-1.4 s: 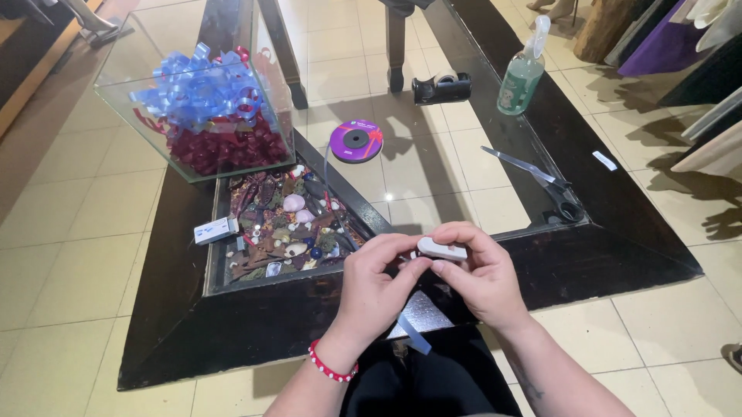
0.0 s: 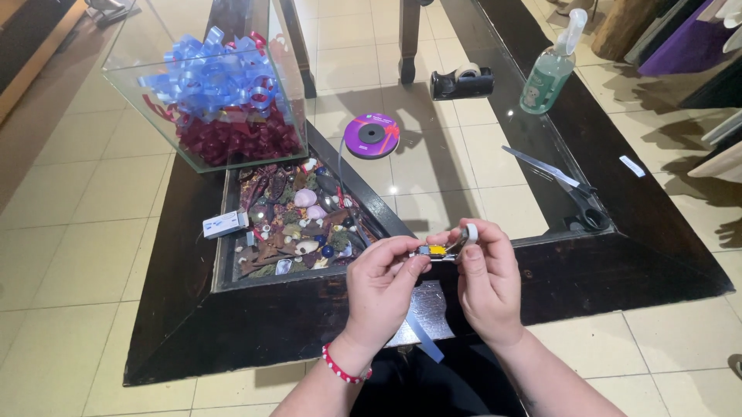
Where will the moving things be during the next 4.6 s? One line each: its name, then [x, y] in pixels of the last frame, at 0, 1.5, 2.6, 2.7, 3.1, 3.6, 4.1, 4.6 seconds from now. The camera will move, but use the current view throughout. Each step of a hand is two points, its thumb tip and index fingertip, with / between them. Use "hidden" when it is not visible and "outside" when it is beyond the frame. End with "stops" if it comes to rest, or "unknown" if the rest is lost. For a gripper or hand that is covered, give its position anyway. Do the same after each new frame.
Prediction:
small white stapler: [444, 248] [450, 256] [455, 242] [452, 242] [438, 242] [430, 243] [423, 247] [423, 248]
left hand: [424, 257]/[422, 246] [418, 256]/[415, 242] [422, 254]/[423, 233] [417, 252]/[418, 231] [412, 251]/[415, 233] [413, 252]/[418, 234] [415, 251]/[423, 234] [414, 251]/[424, 234]
right hand: [470, 249]/[462, 226] [463, 267]/[465, 248] [471, 248]/[487, 219] [469, 249]/[478, 226] [439, 254]/[432, 242] [432, 253]/[425, 244] [427, 257]/[426, 248] [429, 259]/[429, 253]

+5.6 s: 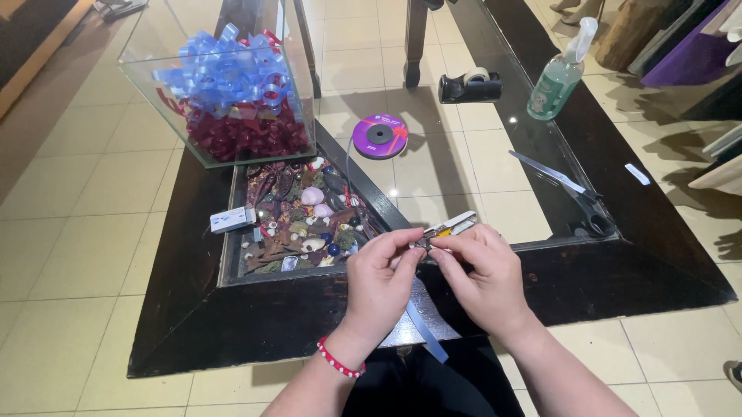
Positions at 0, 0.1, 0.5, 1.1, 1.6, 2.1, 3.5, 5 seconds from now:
small white stapler: [445, 231] [446, 231] [440, 230] [422, 236] [416, 235] [422, 225] [417, 224] [416, 230]
left hand: [416, 249]/[419, 227] [418, 250]/[421, 229] [415, 248]/[420, 229] [406, 243]/[407, 224] [399, 228]/[409, 214] [393, 224]/[409, 215] [370, 223]/[398, 217] [409, 226]/[408, 210]
right hand: [435, 251]/[433, 241] [432, 251]/[430, 241] [426, 248]/[427, 240] [428, 249]/[427, 220] [424, 250]/[415, 226] [435, 235]/[422, 223] [431, 242]/[428, 219] [420, 244]/[415, 230]

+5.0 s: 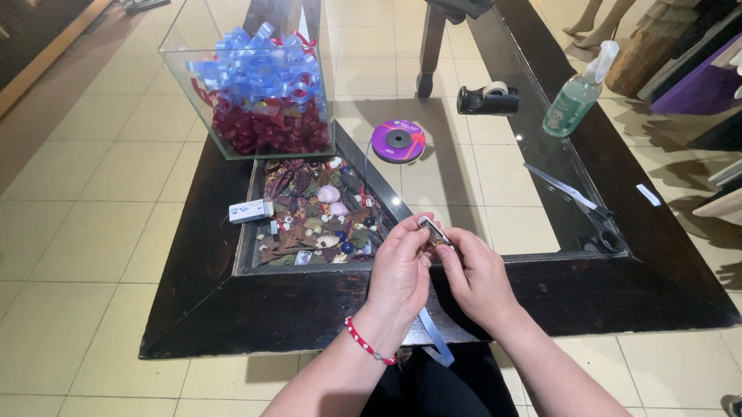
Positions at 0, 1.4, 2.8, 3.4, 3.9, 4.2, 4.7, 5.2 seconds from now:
small white stapler: [436, 233] [446, 231] [445, 238] [442, 232] [414, 226] [417, 209] [429, 201] [444, 203]
black-handled scissors: [586, 203] [586, 203] [586, 203] [586, 203] [586, 203] [586, 203] [586, 203] [564, 188]
left hand: [428, 229]/[428, 213] [441, 227]/[441, 211] [444, 233]/[443, 218] [423, 223]/[426, 203] [382, 218]/[407, 206] [377, 214]/[396, 199] [419, 207]/[421, 181] [415, 210]/[418, 187]
right hand: [440, 247]/[435, 233] [461, 243]/[447, 235] [444, 254]/[452, 249] [452, 249]/[449, 229] [452, 234]/[433, 224] [443, 228]/[432, 208] [449, 200]/[439, 206] [564, 191]/[564, 182]

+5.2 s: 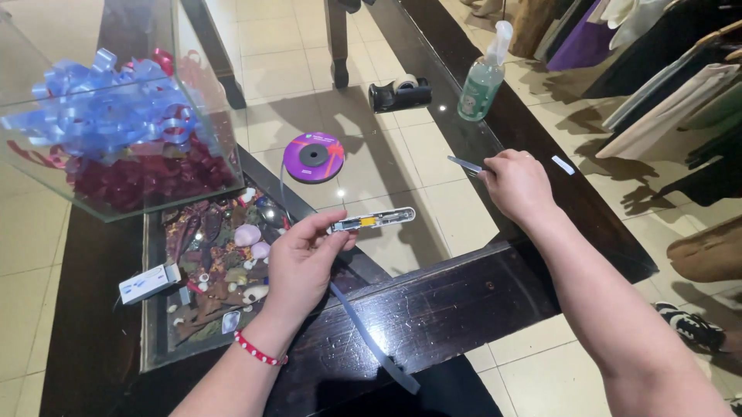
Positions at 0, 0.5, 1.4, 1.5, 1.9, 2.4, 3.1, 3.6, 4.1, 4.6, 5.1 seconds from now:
small white stapler: [372, 220] [368, 223] [371, 230] [367, 230] [368, 231] [372, 231] [373, 236] [375, 238] [373, 241] [378, 253] [384, 257]
black-handled scissors: [487, 173] [505, 165] [410, 237] [406, 239] [398, 248] [396, 246] [397, 245] [398, 245] [400, 247] [413, 254] [413, 255]
left hand: [343, 235]/[341, 208] [340, 237]/[338, 213] [347, 240]/[348, 217] [346, 239]/[346, 217] [346, 239]/[352, 222] [353, 244]/[364, 227] [348, 243]/[357, 224] [351, 245]/[359, 224] [355, 248]/[360, 225] [361, 254]/[368, 232] [361, 251]/[369, 233]
right hand: [487, 175]/[486, 165] [488, 164]/[491, 166] [398, 242]/[406, 241] [395, 248]/[408, 246] [394, 259]/[406, 262] [395, 254]/[405, 257] [399, 247]/[408, 250] [400, 248]/[407, 251] [392, 253]/[403, 256] stops

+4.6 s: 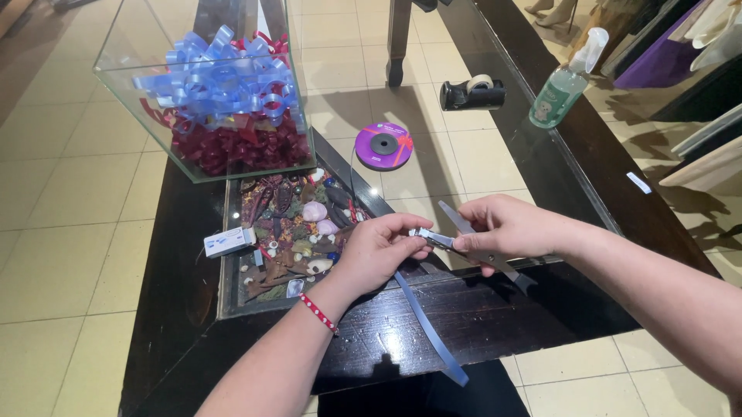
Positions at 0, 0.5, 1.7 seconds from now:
small white stapler: [438, 243] [443, 248] [427, 229]
black-handled scissors: [478, 247] [478, 247] [530, 218]
left hand: [421, 242]/[430, 222] [421, 239]/[430, 223] [404, 226]/[411, 212]
right hand: [454, 245]/[461, 249] [454, 249]/[464, 252] [490, 218]/[498, 220]

